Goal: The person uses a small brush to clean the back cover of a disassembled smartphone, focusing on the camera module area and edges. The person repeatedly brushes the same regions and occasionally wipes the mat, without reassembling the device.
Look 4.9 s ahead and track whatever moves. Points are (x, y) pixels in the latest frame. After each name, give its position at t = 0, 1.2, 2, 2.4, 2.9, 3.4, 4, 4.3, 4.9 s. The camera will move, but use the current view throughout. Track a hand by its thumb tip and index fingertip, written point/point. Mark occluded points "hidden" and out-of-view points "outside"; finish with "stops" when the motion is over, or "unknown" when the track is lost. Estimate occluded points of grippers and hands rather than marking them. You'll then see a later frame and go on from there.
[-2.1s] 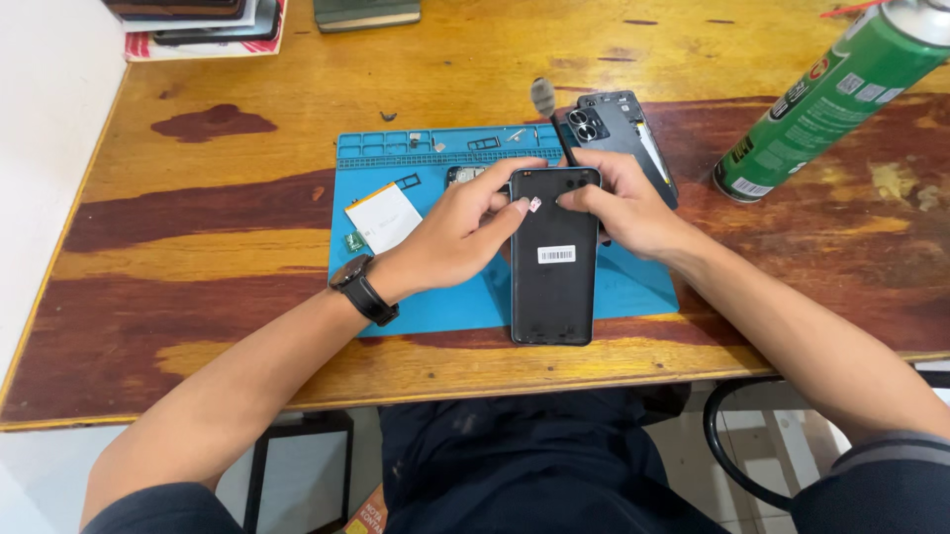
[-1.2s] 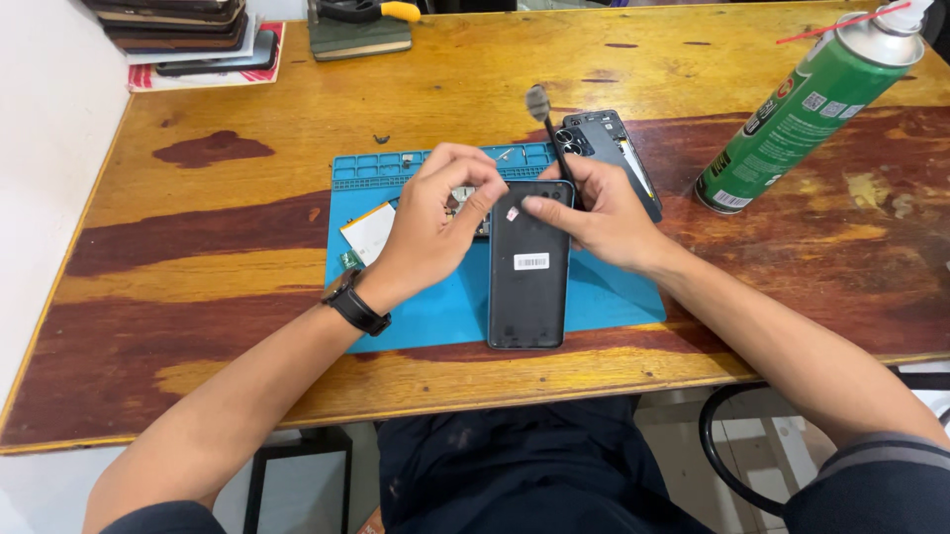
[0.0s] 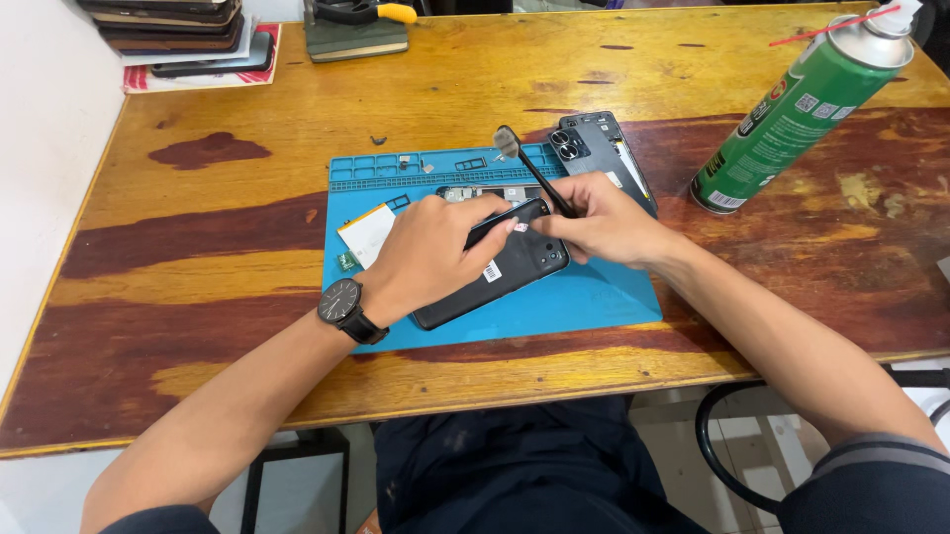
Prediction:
right hand: (533, 227)/(529, 229) (535, 234)/(519, 230) (533, 233)/(519, 230) (533, 233)/(516, 228) (535, 235)/(511, 217) (530, 234)/(510, 222) stops

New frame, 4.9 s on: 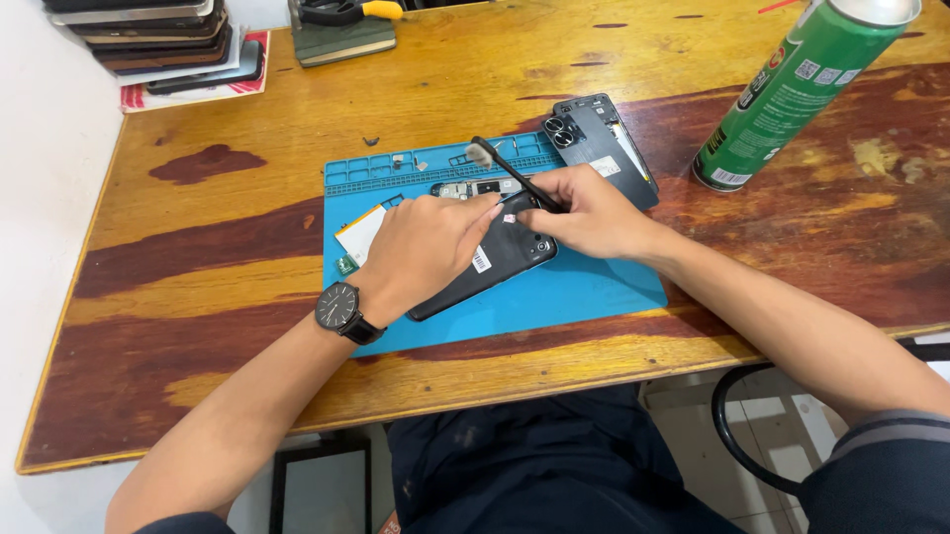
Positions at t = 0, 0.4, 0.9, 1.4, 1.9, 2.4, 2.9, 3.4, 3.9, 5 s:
black phone back cover with barcode sticker: (481, 260) (482, 261) (481, 262) (484, 257) (474, 241) (488, 209) (444, 161) (462, 174) (468, 179) (499, 249)
black toothbrush: (522, 179) (523, 180) (527, 177) (536, 172) (541, 163) (564, 124) (531, 200) (537, 177) (536, 190) (548, 162)
left hand: (495, 215)/(498, 202) (497, 213)/(494, 209) (498, 223)/(494, 203) (493, 210)/(493, 205) (497, 200)/(466, 211) (462, 162)/(517, 197) (406, 123)/(470, 141) (445, 148)/(481, 168) (447, 153)/(487, 172) (504, 209)/(501, 220)
right hand: (518, 219)/(507, 217) (516, 219)/(498, 214) (520, 224)/(498, 209) (511, 202)/(500, 207) (528, 198)/(535, 207) (549, 150)/(544, 162) (531, 212)/(538, 210) (549, 188)/(553, 184) (541, 195)/(551, 198) (533, 203)/(516, 202)

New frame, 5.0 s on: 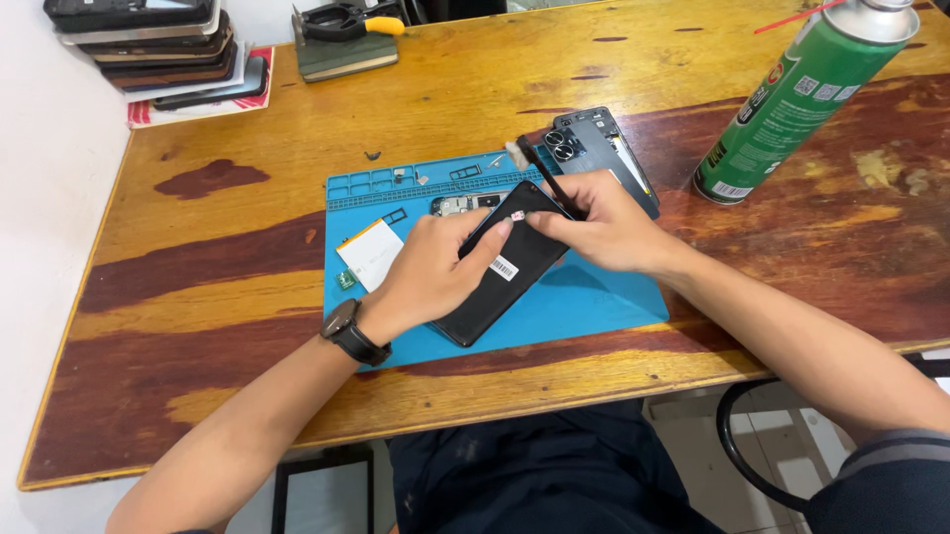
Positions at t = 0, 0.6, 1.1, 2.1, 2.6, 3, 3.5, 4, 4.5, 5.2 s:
black toothbrush: (551, 179) (560, 176) (562, 175) (558, 177) (554, 182) (557, 186) (556, 194) (552, 194) (556, 196) (553, 207)
left hand: (506, 227)/(504, 237) (511, 230)/(507, 241) (513, 233)/(509, 244) (511, 233)/(506, 247) (508, 234)/(497, 259) (511, 236)/(491, 264) (509, 236)/(499, 256) (508, 236)/(499, 261) (509, 235)/(491, 265) (512, 241)/(496, 248)
right hand: (536, 220)/(519, 218) (537, 216)/(528, 223) (538, 214)/(531, 224) (534, 220)/(530, 226) (539, 223)/(529, 229) (528, 223)/(524, 229) (535, 215)/(534, 236) (533, 229)/(532, 237) (541, 227)/(535, 237) (535, 232)/(548, 244)

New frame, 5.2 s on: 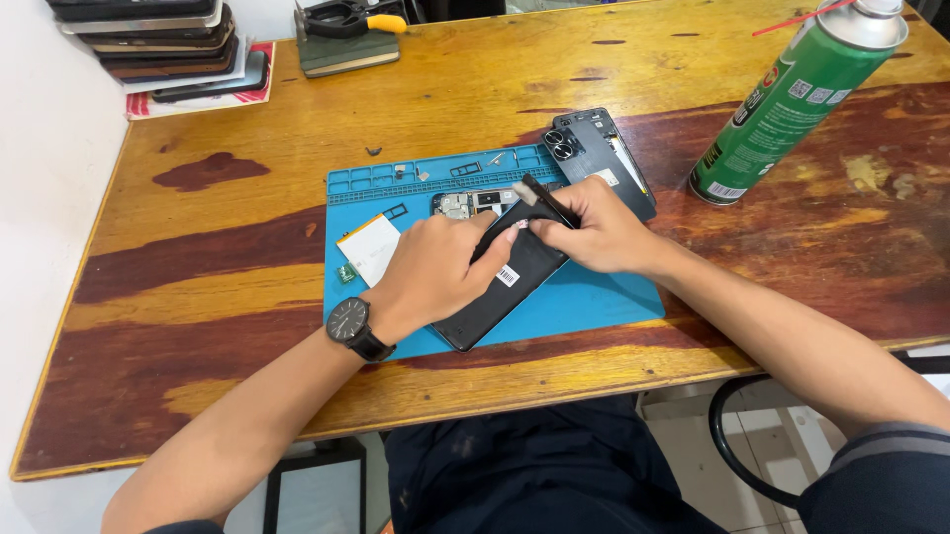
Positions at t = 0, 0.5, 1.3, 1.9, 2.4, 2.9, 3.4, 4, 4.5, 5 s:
black phone back cover with barcode sticker: (502, 273) (502, 274) (500, 275) (499, 277) (497, 270) (480, 263) (483, 264) stops
black toothbrush: (552, 203) (552, 206) (554, 211) (549, 214) (545, 202) (521, 207) (527, 217) (535, 212) stops
left hand: (513, 235)/(496, 242) (510, 235)/(498, 220) (509, 236)/(490, 242) (509, 237)/(489, 243) (532, 284)/(487, 216) (507, 297)/(502, 211) (508, 300)/(513, 221) stops
right hand: (534, 227)/(547, 240) (535, 227)/(552, 243) (535, 233)/(558, 246) (532, 228)/(552, 244) (524, 214)/(533, 236) (530, 228)/(519, 218) (528, 238)/(535, 238) (529, 241)/(530, 245) stops

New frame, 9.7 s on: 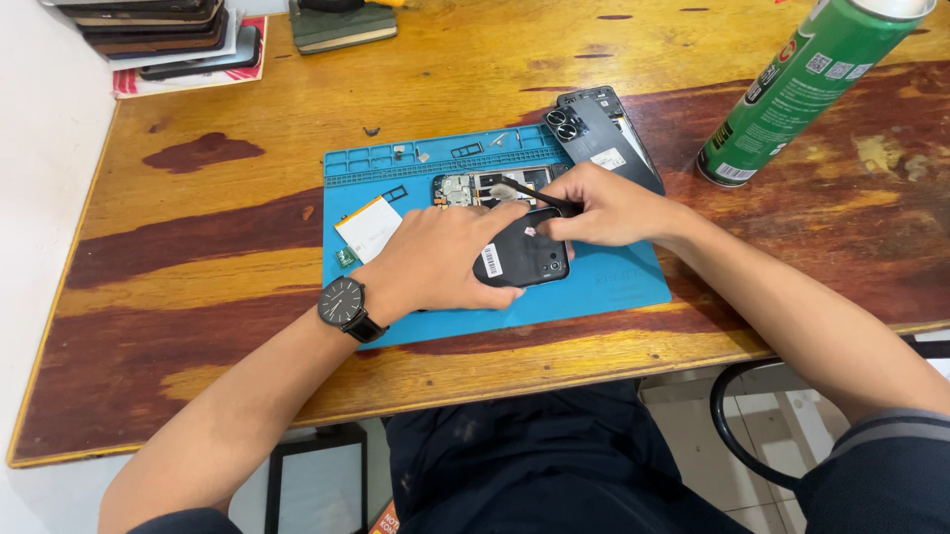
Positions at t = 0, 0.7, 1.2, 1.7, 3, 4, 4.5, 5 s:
black phone back cover with barcode sticker: (491, 258) (488, 257) (487, 260) (475, 246) stops
black toothbrush: (545, 197) (534, 208) (530, 210) (529, 192) (525, 191) (532, 201) stops
left hand: (513, 298)/(521, 207) (519, 292)/(508, 222) (513, 242)/(500, 230) (499, 214)/(485, 199) (505, 220)/(489, 195) (505, 227)/(490, 189) (527, 278)/(493, 206) (529, 285)/(485, 202)
right hand: (539, 234)/(539, 237) (542, 228)/(543, 232) (544, 230)/(543, 232) (525, 210)/(521, 217) (523, 211)/(524, 224) (522, 220)/(531, 233) (528, 219)/(521, 227) (519, 224)/(527, 234)

